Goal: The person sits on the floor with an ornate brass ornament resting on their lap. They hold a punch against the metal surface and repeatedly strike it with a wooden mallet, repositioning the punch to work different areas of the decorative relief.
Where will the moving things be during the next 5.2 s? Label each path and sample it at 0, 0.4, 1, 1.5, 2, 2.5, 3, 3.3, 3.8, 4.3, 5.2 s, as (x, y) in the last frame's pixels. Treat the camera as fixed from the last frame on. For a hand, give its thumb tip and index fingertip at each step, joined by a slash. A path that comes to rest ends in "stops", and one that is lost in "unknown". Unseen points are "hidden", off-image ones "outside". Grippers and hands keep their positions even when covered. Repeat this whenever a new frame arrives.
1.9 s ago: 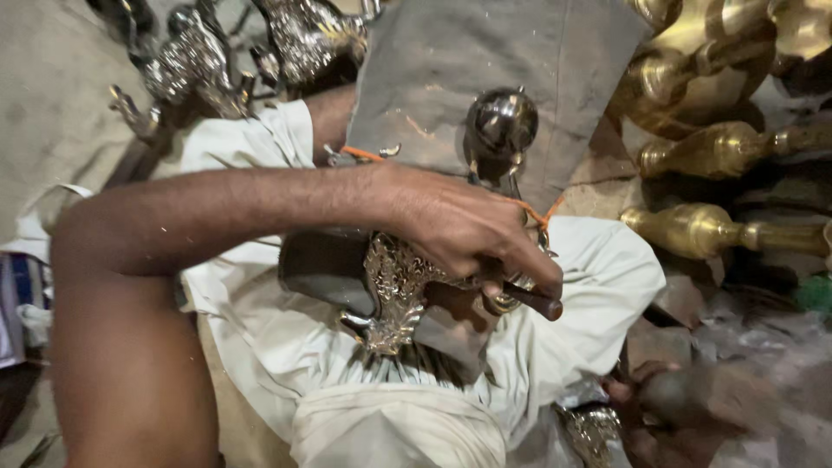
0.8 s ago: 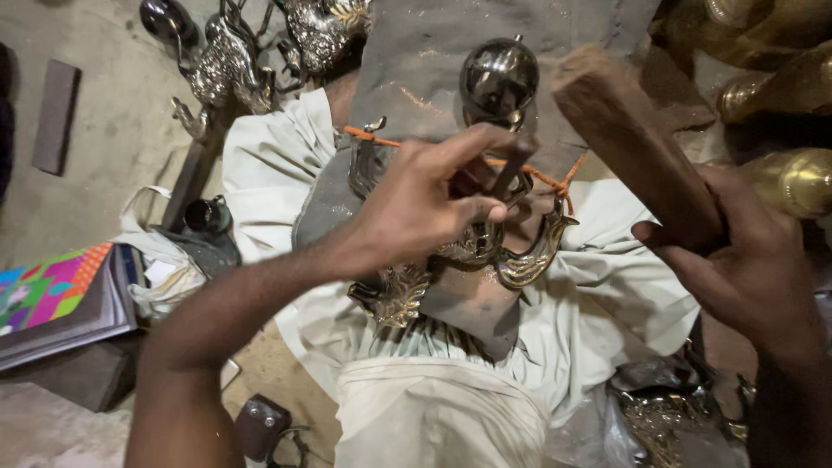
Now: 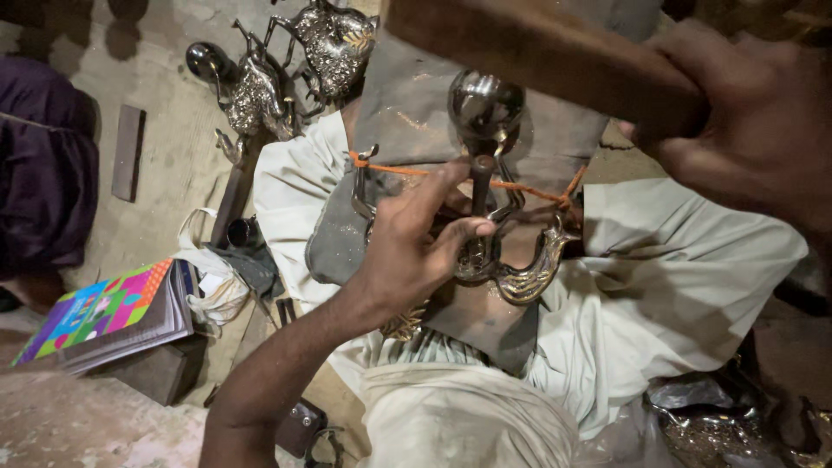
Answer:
metal punch: (481, 190) (479, 188) (480, 189) (479, 200) (471, 199) (468, 199) (471, 206) (456, 209) hidden hidden hidden
wooden mallet stick: (546, 55) (562, 104) (562, 77) (542, 145) (540, 131) (577, 56) (515, 154) (534, 150) (507, 268) (520, 337) (487, 317)
left hand: (485, 222)/(475, 164) (473, 223)/(474, 159) (480, 223)/(482, 158) (471, 222)/(479, 156) (470, 227)/(467, 177) (467, 228)/(465, 171) (473, 226)/(469, 183) (468, 243)/(466, 197) (463, 306)/(454, 292) (461, 305)/(446, 278) (426, 305)/(423, 304)
right hand: (629, 130)/(643, 71) (630, 173)/(608, 111) (627, 170)/(639, 134) (662, 181)/(645, 135) (645, 167)/(624, 114) (585, 140)/(596, 77) (646, 172)/(619, 130) (642, 195)/(624, 149) (652, 251)/(634, 224) (658, 283)/(634, 255) (649, 299)/(615, 268)

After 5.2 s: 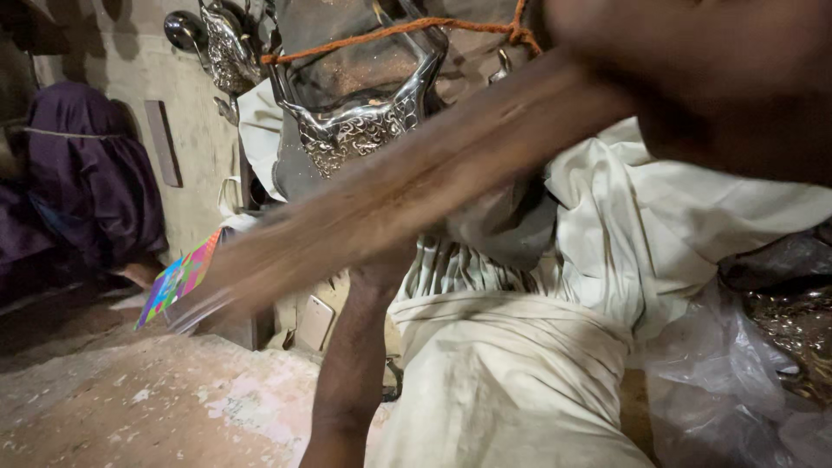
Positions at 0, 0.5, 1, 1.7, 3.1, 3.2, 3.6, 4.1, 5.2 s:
metal punch: hidden hidden hidden (378, 146) (421, 106) (422, 107) (427, 101) (427, 95) (423, 84)
wooden mallet stick: (422, 182) (394, 171) (470, 140) (529, 90) hidden hidden outside outside (660, 15)
left hand: (400, 202)/(396, 201) (401, 197)/(387, 192) (397, 186)/(376, 171) (408, 147)/(409, 125) (445, 186)/(405, 84) (444, 184)/(403, 82) (429, 159)/(408, 79) (423, 156)/(411, 60) (387, 146)/(412, 41)
right hand: (639, 103)/(567, 64) (654, 92)/(598, 73) (674, 127)/(598, 52) (661, 151)/(675, 64) unknown

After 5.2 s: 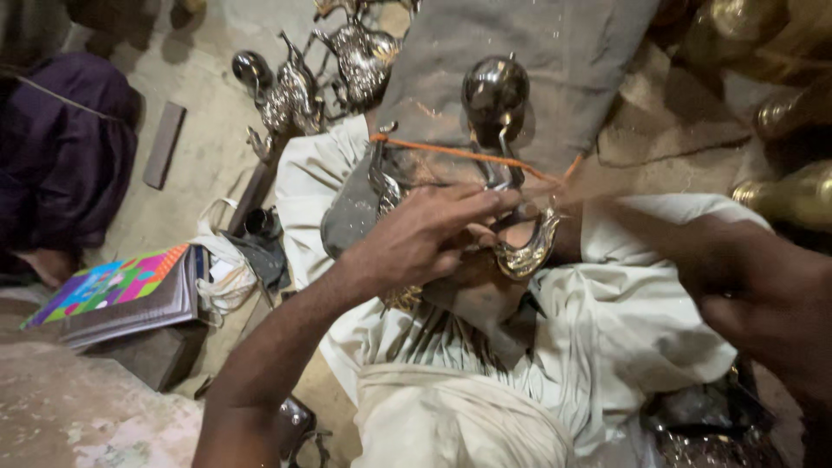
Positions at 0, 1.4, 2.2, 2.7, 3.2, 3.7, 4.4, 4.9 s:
metal punch: (512, 216) (507, 200) (516, 187) (522, 187) (525, 188) (525, 191) (519, 188) (535, 180)
wooden mallet stick: (643, 224) (699, 122) (645, 133) (750, 125) (721, 122) (648, 192) (636, 194) (752, 176)
left hand: (461, 243)/(522, 192) (481, 227)/(511, 180) (501, 219)/(521, 164) (501, 217)/(525, 163) (487, 215)/(529, 160) (499, 218)/(534, 165) (504, 213)/(536, 164) (508, 204)/(553, 156)
right hand: (691, 270)/(699, 253) (687, 178)/(701, 159) (664, 181)/(679, 165) (674, 194)/(690, 181) (686, 209)/(699, 199) (690, 219)/(699, 211) (664, 236)/(685, 187) (683, 223)/(698, 208)

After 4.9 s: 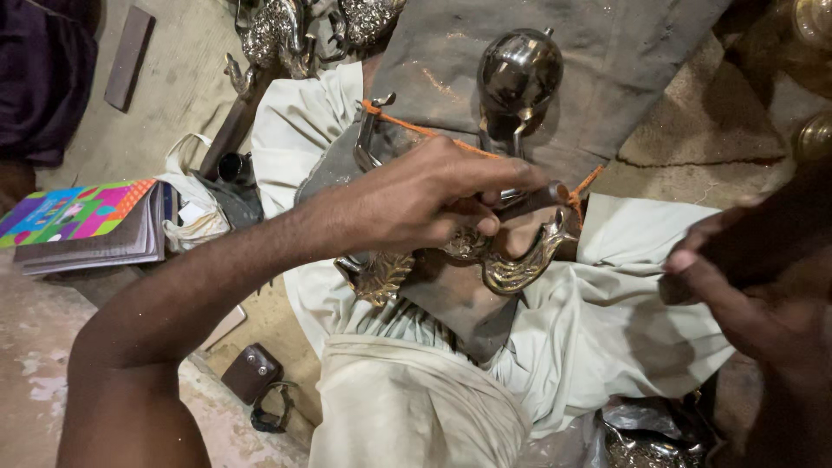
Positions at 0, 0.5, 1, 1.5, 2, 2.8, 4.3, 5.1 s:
metal punch: (529, 203) (518, 210) (531, 199) (527, 195) (535, 195) (529, 202) (542, 191) (537, 185)
wooden mallet stick: (767, 227) (632, 207) (644, 166) (630, 186) (646, 177) (821, 165) (670, 172) (715, 171)
left hand: (494, 222)/(554, 181) (494, 234)/(546, 181) (501, 221)/(547, 174) (483, 209)/(553, 169) (491, 217)/(554, 171) (488, 217)/(554, 182) (507, 223)/(565, 162) (506, 212)/(554, 166)
right hand: (679, 260)/(698, 248) (691, 265)/(707, 221) (697, 208)/(725, 161) (683, 205)/(711, 179) (701, 217)/(721, 179) (713, 222)/(749, 195) (658, 248)/(712, 191) (682, 235)/(731, 207)

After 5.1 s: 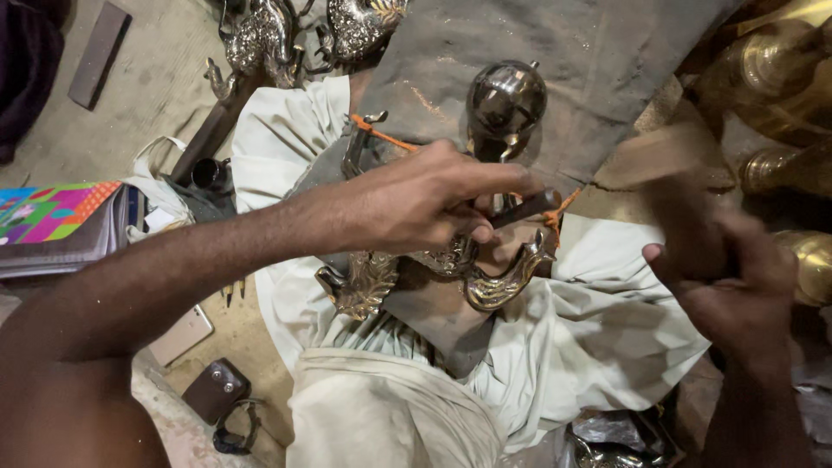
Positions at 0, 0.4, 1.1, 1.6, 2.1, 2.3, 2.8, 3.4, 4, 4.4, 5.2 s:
metal punch: (524, 209) (519, 210) (522, 200) (520, 203) (524, 201) (525, 202) (525, 205) (528, 209) (543, 225) (540, 225) (387, 254)
wooden mallet stick: (679, 202) (643, 214) (751, 168) (622, 186) (641, 184) (629, 194) (642, 204) (745, 199) (651, 211) (738, 264) (601, 226)
left hand: (494, 234)/(540, 192) (479, 226)/(527, 203) (499, 233)/(545, 179) (492, 226)/(538, 179) (498, 229)/(538, 182) (498, 232)/(537, 179) (495, 227)/(542, 183) (491, 227)/(547, 186) (512, 226)/(570, 216) (489, 216)/(564, 216) (422, 272)/(404, 243)
right hand: (650, 259)/(692, 235) (673, 272)/(691, 220) (664, 216)/(706, 185) (665, 211)/(703, 192) (660, 223)/(694, 196) (660, 222)/(693, 209) (666, 223)/(690, 216) (672, 240)/(693, 221) (616, 254)/(678, 236) (652, 269)/(685, 268) (615, 282)/(644, 239)

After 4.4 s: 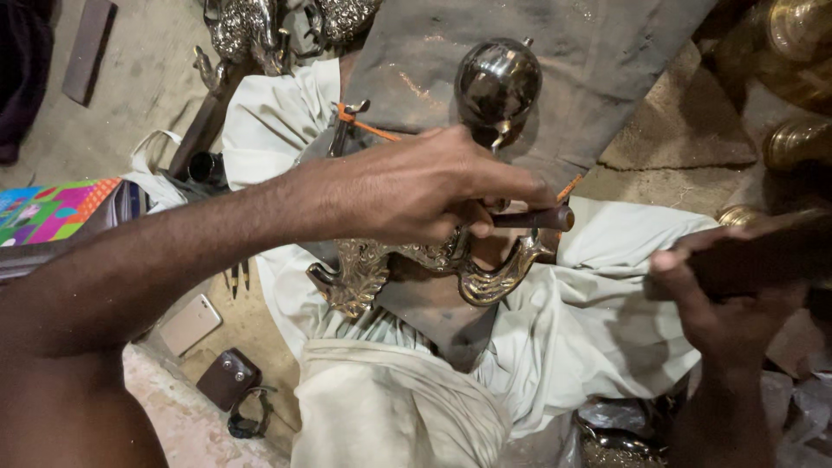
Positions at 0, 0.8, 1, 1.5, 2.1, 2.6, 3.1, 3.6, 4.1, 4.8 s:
metal punch: (530, 220) (370, 253) (376, 274) (381, 302) hidden hidden hidden hidden (363, 256) (360, 252)
wooden mallet stick: (754, 254) (602, 215) (512, 216) (379, 277) (364, 240) (358, 244) (341, 231) (326, 243) (370, 191) (277, 184)
left hand: (476, 210)/(556, 209) (407, 270)/(387, 241) (407, 281)/(386, 257) (413, 282)/(413, 274) (407, 272)/(382, 250) (410, 273)/(393, 250) (407, 275)/(388, 254) (412, 279)/(390, 253) (391, 266)/(373, 240) (394, 265)/(361, 238)
right hand: (658, 260)/(694, 259) (617, 275)/(647, 229) (637, 264)/(622, 205) (518, 208)/(502, 164) (494, 163)/(514, 184) (476, 161)/(495, 175) (464, 160)/(485, 168) (459, 166)/(477, 169) (451, 162)/(465, 157) (442, 165)/(453, 154)

